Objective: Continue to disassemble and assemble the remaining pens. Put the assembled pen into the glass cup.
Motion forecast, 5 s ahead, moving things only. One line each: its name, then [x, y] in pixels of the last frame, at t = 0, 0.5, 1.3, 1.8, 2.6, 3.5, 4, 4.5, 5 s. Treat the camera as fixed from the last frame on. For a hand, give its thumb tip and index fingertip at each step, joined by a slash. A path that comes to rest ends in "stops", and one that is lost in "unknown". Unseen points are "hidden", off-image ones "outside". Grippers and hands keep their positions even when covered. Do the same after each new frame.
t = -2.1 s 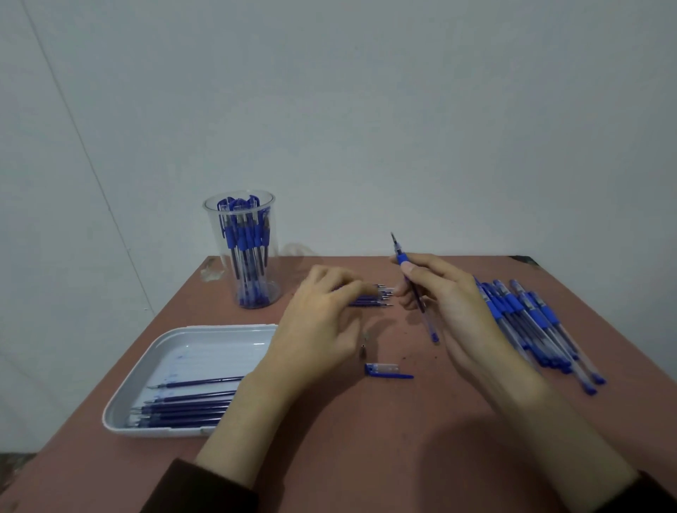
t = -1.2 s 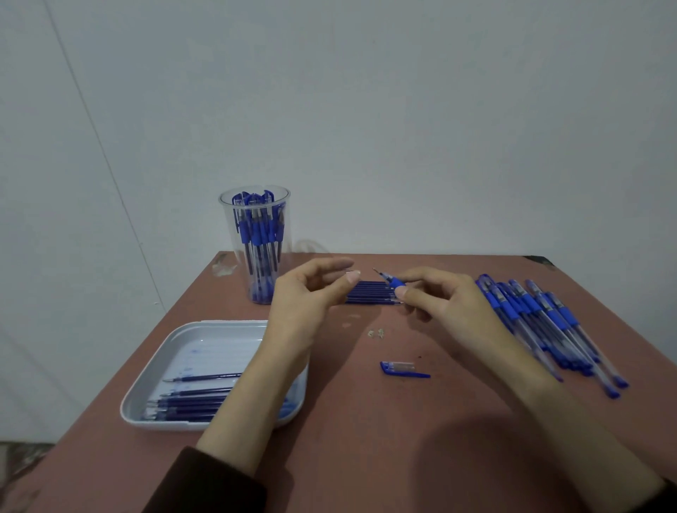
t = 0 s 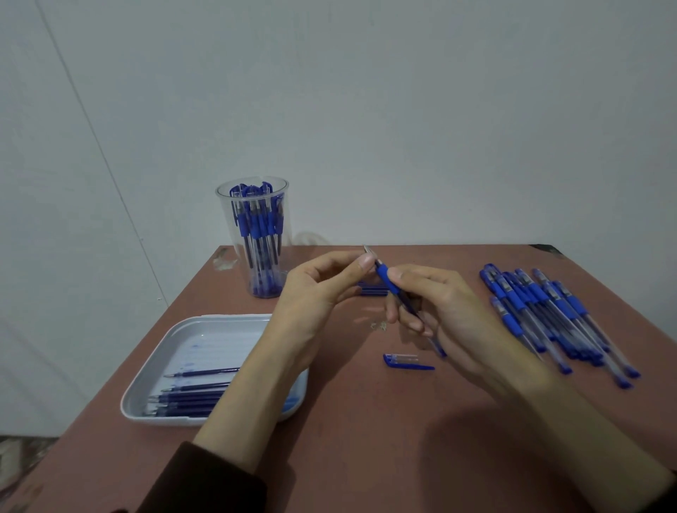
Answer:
blue gel pen: [407, 303] [405, 300] [407, 322] [453, 279] [426, 283] [401, 290] [271, 117] [261, 222] hidden
clear pen cap with blue clip: [405, 362] [405, 362] [405, 362] [409, 362] [356, 281] [356, 277] [280, 58] [251, 177] hidden
silver pen tip cone: [370, 254] [369, 250] [374, 259] [441, 219] [380, 281] hidden hidden hidden hidden
left hand: [371, 261]/[376, 258] [369, 255]/[382, 257] [382, 262]/[406, 264] [420, 361]/[419, 343] [375, 288]/[376, 272] [380, 291]/[371, 247] [281, 225]/[217, 173] [275, 230]/[217, 176] [275, 228]/[218, 175]
right hand: [387, 273]/[372, 289] [386, 270]/[367, 281] [387, 284]/[377, 304] [447, 242]/[424, 251] [398, 283]/[391, 279] [376, 291]/[369, 288] [275, 100]/[282, 92] [248, 183]/[262, 200] [248, 179]/[227, 170]

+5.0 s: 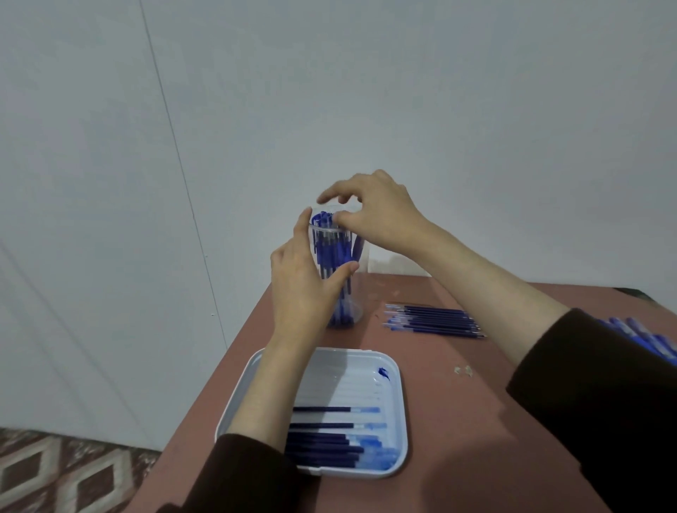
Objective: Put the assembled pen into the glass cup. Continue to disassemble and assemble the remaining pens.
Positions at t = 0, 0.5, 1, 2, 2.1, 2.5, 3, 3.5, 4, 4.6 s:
blue gel pen: hidden hidden hidden [537, 330] [526, 342] [524, 348] [559, 336] [530, 369] [512, 340] [509, 345]
clear pen cap with blue clip: hidden hidden hidden [492, 310] [482, 323] [471, 327] [510, 412] [511, 425] stops
silver pen tip cone: hidden hidden hidden hidden hidden hidden [514, 306] [500, 308] [491, 297] [474, 318]
left hand: [359, 260]/[307, 204] [353, 248]/[313, 201] [521, 328]/[511, 302] [481, 309]/[479, 283] [472, 313]/[476, 293] [462, 322]/[464, 312] [516, 419]/[506, 401] [498, 310]/[513, 305] [491, 302]/[476, 268] [475, 305]/[448, 279]
right hand: [336, 209]/[314, 199] [348, 215]/[337, 199] [577, 316]/[558, 308] [493, 313]/[483, 310] [481, 322]/[464, 312] [474, 333]/[463, 325] [525, 326]/[518, 316] [500, 326]/[493, 361] [485, 308]/[468, 321] [469, 327]/[457, 329]

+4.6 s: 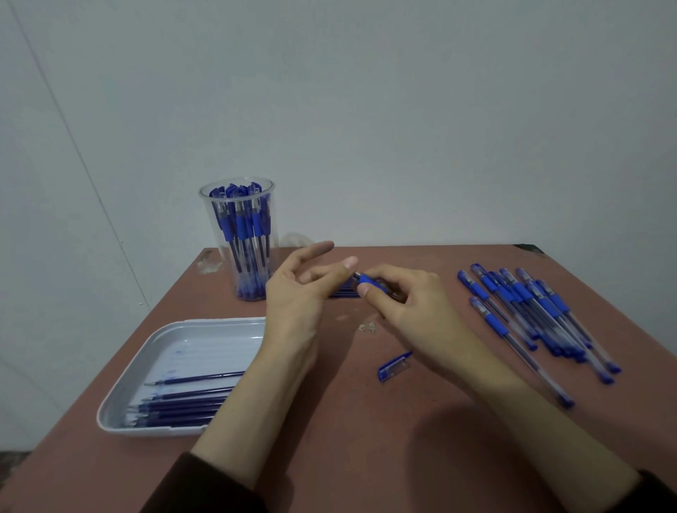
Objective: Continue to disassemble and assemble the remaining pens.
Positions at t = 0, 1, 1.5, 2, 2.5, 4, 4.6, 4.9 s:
blue gel pen: [394, 296] [396, 288] [431, 279] [426, 282] [401, 295] [428, 286] [421, 292] [397, 302]
silver pen tip cone: [351, 272] [353, 262] [360, 289] [378, 340] stops
blue ink refill: hidden hidden [390, 249] [383, 252] [359, 277] [363, 265] [357, 277] hidden
left hand: [359, 262]/[338, 240] [363, 266]/[362, 254] [367, 297]/[368, 279] [381, 350]/[396, 322] [365, 269]/[369, 272] [354, 265]/[366, 259] [343, 282]/[355, 278] [319, 284]/[330, 281]
right hand: [359, 283]/[349, 287] [364, 277]/[351, 276] [403, 260]/[394, 264] [396, 264]/[390, 267] [366, 286]/[357, 288] [399, 277]/[392, 273] [388, 282]/[385, 283] [366, 297]/[363, 301]

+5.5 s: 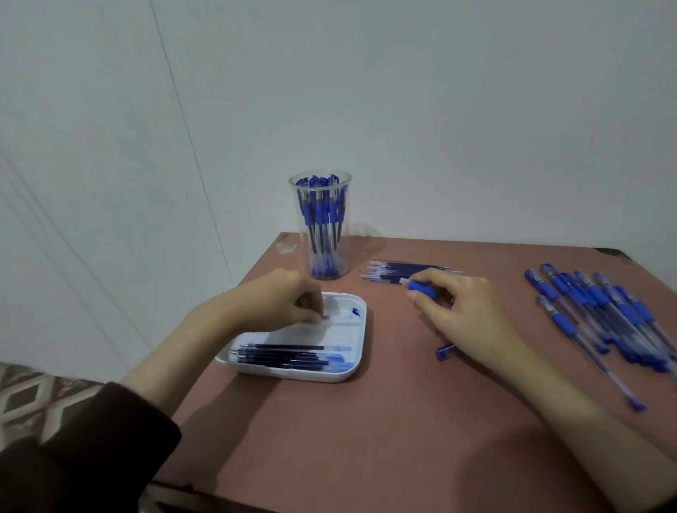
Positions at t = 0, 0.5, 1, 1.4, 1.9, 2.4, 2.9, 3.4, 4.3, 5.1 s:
blue gel pen: [441, 297] [483, 278] [485, 277] [479, 282] [485, 280] [486, 275] [473, 280] [463, 282] [462, 284] [463, 297]
silver pen tip cone: [439, 325] [439, 325] [439, 325] [439, 325] [439, 325] [435, 317] [419, 252] [427, 256] [437, 232] [437, 242]
blue ink refill: [296, 318] [407, 263] [407, 269] [419, 275] [472, 209] [500, 255] hidden hidden hidden hidden
left hand: [319, 319]/[320, 318] [386, 274]/[418, 258] [387, 276]/[420, 262] [399, 280]/[426, 271] [425, 254]/[443, 232] [440, 307]/[449, 303] [424, 257]/[424, 246] [431, 258]/[417, 232] [424, 240]/[437, 242] [433, 240]/[455, 244]
right hand: [412, 293]/[405, 293] [458, 275]/[446, 268] [463, 272]/[448, 262] [453, 277]/[432, 268] [461, 253]/[451, 240] [471, 251]/[459, 241] [446, 271]/[435, 262] [441, 268]/[437, 272] [447, 252]/[429, 260] [447, 258]/[429, 269]

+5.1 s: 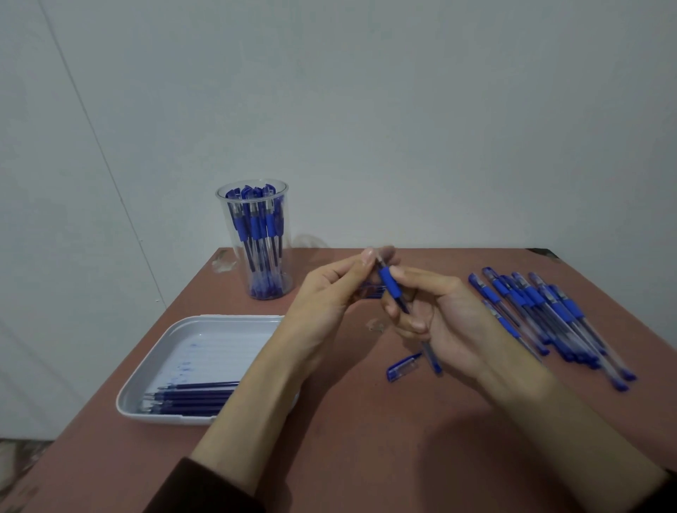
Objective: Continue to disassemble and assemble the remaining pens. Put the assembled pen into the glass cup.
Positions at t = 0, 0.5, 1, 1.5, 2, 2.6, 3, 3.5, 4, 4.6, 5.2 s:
blue gel pen: [408, 314] [430, 282] [422, 289] [403, 292] [395, 299] [329, 196] [260, 155] [270, 221] [268, 231] hidden hidden
clear pen cap with blue clip: [403, 368] [391, 319] [349, 285] [357, 288] [350, 292] [298, 148] [251, 100] [264, 181] hidden hidden hidden
silver pen tip cone: [377, 257] [404, 241] [378, 284] hidden hidden hidden hidden hidden hidden hidden hidden
clear pen cap with blue clip: [492, 309] [492, 309] [492, 309] [492, 309] [492, 309] [492, 309] [492, 309] [492, 309] [492, 309] [492, 309] [476, 313]
left hand: [373, 254]/[397, 256] [403, 326]/[392, 318] [371, 284]/[367, 272] [381, 289]/[375, 282] [377, 293]/[371, 292] [260, 203]/[238, 181] [266, 220]/[209, 163] [262, 219]/[209, 165] [262, 218]/[212, 166] [404, 269]/[409, 244] [404, 282]/[415, 264]
right hand: [389, 272]/[371, 286] [418, 258]/[407, 262] [395, 288]/[388, 285] [388, 292]/[385, 289] [379, 298]/[375, 299] [320, 186]/[306, 173] [254, 138]/[255, 124] [261, 180]/[253, 145] [254, 169]/[267, 201] [442, 256]/[429, 259] [470, 305]/[490, 297]

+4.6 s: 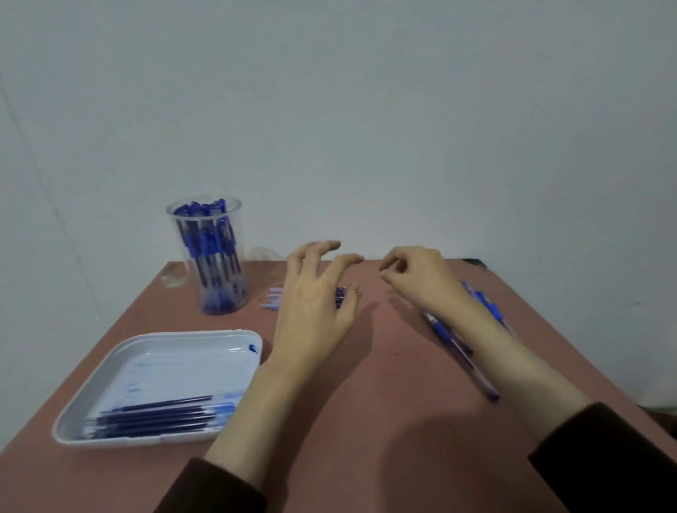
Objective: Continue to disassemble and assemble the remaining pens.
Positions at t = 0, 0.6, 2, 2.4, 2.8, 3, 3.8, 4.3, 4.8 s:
blue gel pen: [460, 354] [459, 347] [408, 298] [387, 299] [361, 327] [355, 321] [357, 320] [352, 311] [386, 295]
clear pen cap with blue clip: [429, 316] [415, 320] [353, 337] [358, 372] stops
silver pen tip cone: hidden hidden [373, 272] [348, 277] [333, 272] [325, 270] [327, 273] [320, 286] [331, 313]
left hand: [352, 283]/[357, 259] [353, 294]/[363, 278] [341, 323]/[348, 325] [350, 311]/[354, 318] [335, 273]/[356, 276] [332, 271]/[345, 275] [330, 278]/[318, 250] [328, 276]/[320, 281] [329, 323]/[337, 303]
right hand: [387, 269]/[377, 272] [413, 313]/[430, 305] [384, 288]/[378, 283] [356, 288]/[349, 282] [348, 285]/[333, 311] [337, 283]/[324, 309] [335, 283]/[326, 306] [325, 297]/[319, 308] [356, 281]/[357, 292]

